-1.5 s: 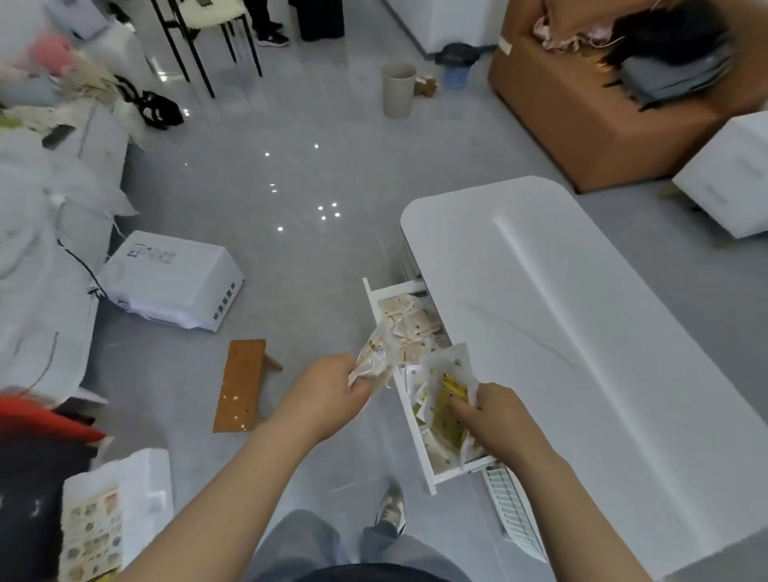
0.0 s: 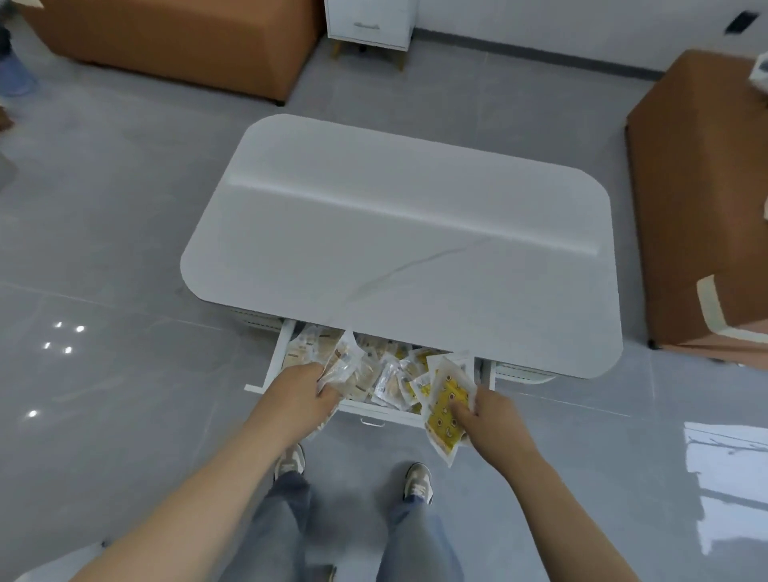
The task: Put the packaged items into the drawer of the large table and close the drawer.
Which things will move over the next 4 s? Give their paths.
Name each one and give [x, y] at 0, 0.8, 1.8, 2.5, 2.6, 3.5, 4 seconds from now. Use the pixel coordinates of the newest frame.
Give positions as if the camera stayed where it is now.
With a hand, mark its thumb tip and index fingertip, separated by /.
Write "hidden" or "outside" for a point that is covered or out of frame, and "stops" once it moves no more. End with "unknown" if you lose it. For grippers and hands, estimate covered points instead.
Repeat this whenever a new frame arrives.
bunch of clear and beige packets: [342, 364] [333, 357] [328, 383] hidden hidden hidden hidden
bunch of yellow and white packets: [448, 408] [393, 384] [384, 397] hidden hidden hidden hidden
white table drawer: [372, 386] [372, 386] [372, 386] [383, 388] [384, 387] [389, 361] [393, 342]
left hand: [333, 380]/[312, 394] [327, 364]/[315, 374] [320, 386]/[312, 393] [325, 418]/[331, 360] [327, 414]/[333, 357] [335, 371]/[337, 321] [341, 340]/[333, 325]
right hand: [454, 398]/[465, 408] [396, 378]/[403, 386] [386, 399]/[394, 407] [372, 425]/[390, 379] [377, 423]/[391, 376] [386, 379]/[406, 336] [400, 352]/[410, 343]

